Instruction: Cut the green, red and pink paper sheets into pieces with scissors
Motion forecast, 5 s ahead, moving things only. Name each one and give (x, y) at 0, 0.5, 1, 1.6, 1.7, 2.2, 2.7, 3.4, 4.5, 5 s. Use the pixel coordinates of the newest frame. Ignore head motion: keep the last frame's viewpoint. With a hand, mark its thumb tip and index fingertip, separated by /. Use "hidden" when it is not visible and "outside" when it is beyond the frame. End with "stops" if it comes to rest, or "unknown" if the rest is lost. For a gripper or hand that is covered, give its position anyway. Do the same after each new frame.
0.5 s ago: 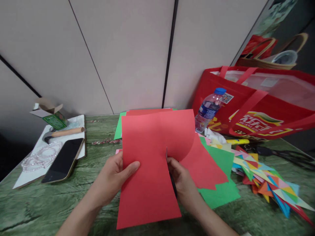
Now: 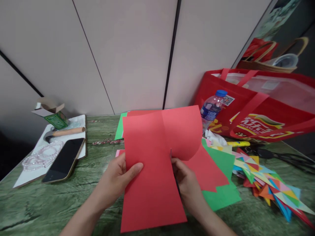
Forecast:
black-handled scissors: (173, 165) (175, 174) (174, 170) (173, 171) (172, 173) (170, 173) (170, 174) (170, 173) (171, 174) (173, 176)
red paper sheet: (157, 161) (155, 161) (155, 160) (153, 162) (151, 160) (150, 171) (150, 172) (151, 172) (149, 172) (152, 174)
left hand: (145, 163)/(147, 156) (145, 163)/(146, 157) (145, 163)/(148, 156) (142, 162)/(145, 154) (138, 160)/(140, 150) (142, 161)/(144, 163) (142, 159)/(142, 156) (141, 160)/(142, 158) (142, 160)/(142, 159) (146, 167)/(146, 167)
right hand: (157, 179)/(163, 167) (158, 178)/(163, 169) (158, 176)/(163, 170) (160, 175)/(162, 172) (158, 178)/(161, 174) (158, 178)/(156, 165) (156, 180)/(157, 168) (155, 180)/(158, 171) (156, 180)/(160, 176) (157, 178)/(159, 167)

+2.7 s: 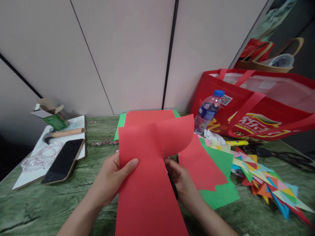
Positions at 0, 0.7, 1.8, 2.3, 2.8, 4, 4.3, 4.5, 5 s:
red paper sheet: (149, 172) (150, 172) (148, 172) (151, 174) (151, 173) (148, 175) (149, 181) stops
left hand: (141, 159)/(141, 157) (140, 160)/(141, 158) (141, 160)/(141, 159) (145, 167)/(145, 167) (144, 167)/(144, 169) (141, 167)/(142, 164) (142, 166)/(144, 172) (146, 168)/(147, 174) (145, 167)/(146, 175)
right hand: (155, 180)/(156, 168) (154, 180)/(157, 170) (155, 180)/(159, 175) (156, 177)/(158, 166) (156, 176)/(161, 171) (159, 176)/(156, 166) (157, 179)/(156, 167) (157, 178)/(159, 165) (156, 178)/(161, 168)

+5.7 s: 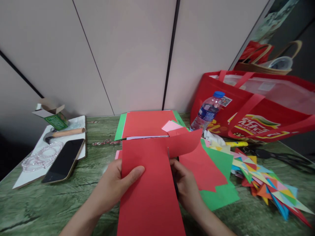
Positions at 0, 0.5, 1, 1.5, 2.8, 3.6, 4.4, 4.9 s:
black-handled scissors: (173, 176) (174, 176) (175, 180) (176, 178) (176, 177) (173, 180) (216, 172) (232, 176)
red paper sheet: (152, 182) (152, 182) (150, 186) (151, 191) (150, 192) (140, 177) (207, 186) (214, 188)
left hand: (145, 167)/(144, 178) (146, 169)/(145, 177) (147, 174)/(144, 187) (149, 177)/(149, 185) (148, 176)/(147, 187) (129, 147)/(130, 149) (142, 184)/(143, 154) (140, 181)/(140, 148)
right hand: (158, 178)/(161, 171) (160, 175)/(162, 173) (162, 175)/(163, 166) (162, 175)/(164, 167) (165, 177)/(165, 173) (159, 184)/(161, 168) (217, 181)/(213, 173) (222, 175)/(232, 174)

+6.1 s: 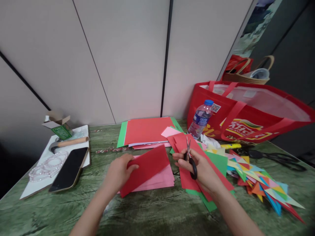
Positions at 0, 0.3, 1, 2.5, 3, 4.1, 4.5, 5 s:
black-handled scissors: (190, 159) (173, 156) (194, 151) (191, 155) (192, 155) (162, 184) stops
red paper sheet: (146, 168) (141, 154) (147, 140) (147, 141) (146, 138) (143, 128) (144, 130) (145, 130)
left hand: (135, 164)/(135, 166) (127, 154)/(134, 150) (131, 149)/(130, 143) (135, 161)/(136, 150) (137, 156)/(140, 153) (135, 152)/(135, 158) stops
right hand: (179, 160)/(182, 155) (170, 149)/(167, 150) (180, 149)/(188, 146) (180, 151)/(187, 149) (181, 150)/(188, 149) (150, 192)/(153, 183) (152, 188)/(152, 179) (153, 190)/(152, 178)

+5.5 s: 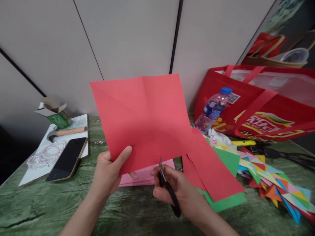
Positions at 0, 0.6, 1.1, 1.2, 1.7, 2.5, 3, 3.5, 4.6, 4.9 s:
red paper sheet: (145, 123) (145, 122) (143, 122) (144, 122) (144, 121) (144, 122) (153, 128) (153, 128) (156, 132) (156, 133)
left hand: (134, 149)/(135, 155) (134, 149)/(135, 157) (134, 150)/(136, 159) (133, 150)/(135, 159) (132, 150)/(134, 159) (132, 150)/(134, 160) (136, 152)/(139, 157) (137, 152)/(139, 159) (140, 154)/(142, 157) (140, 153)/(141, 159)
right hand: (151, 193)/(152, 178) (151, 194)/(153, 177) (151, 191)/(153, 178) (151, 190)/(154, 179) (150, 190)/(153, 181) (150, 188)/(153, 181) (150, 193)/(158, 183) (150, 190)/(154, 179) (152, 186)/(160, 187) (152, 186)/(162, 188)

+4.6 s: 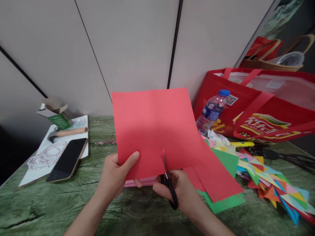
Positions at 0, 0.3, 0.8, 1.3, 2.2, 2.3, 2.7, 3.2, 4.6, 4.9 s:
red paper sheet: (156, 133) (155, 134) (150, 136) (150, 135) (141, 126) (139, 127) (130, 134) (148, 140) (150, 142) (150, 142)
left hand: (140, 154)/(141, 158) (140, 153)/(141, 160) (140, 154)/(141, 161) (141, 155)/(141, 167) (136, 158)/(139, 159) (135, 156)/(137, 155) (126, 151)/(127, 151) (133, 152)/(135, 144) (139, 154)/(138, 147) (139, 153)/(139, 149)
right hand: (151, 186)/(159, 187) (151, 186)/(161, 188) (152, 185)/(159, 183) (153, 184)/(155, 181) (152, 181)/(158, 179) (151, 182)/(157, 180) (152, 192)/(153, 187) (156, 201)/(149, 166) (157, 187)/(155, 168) (157, 187)/(157, 170)

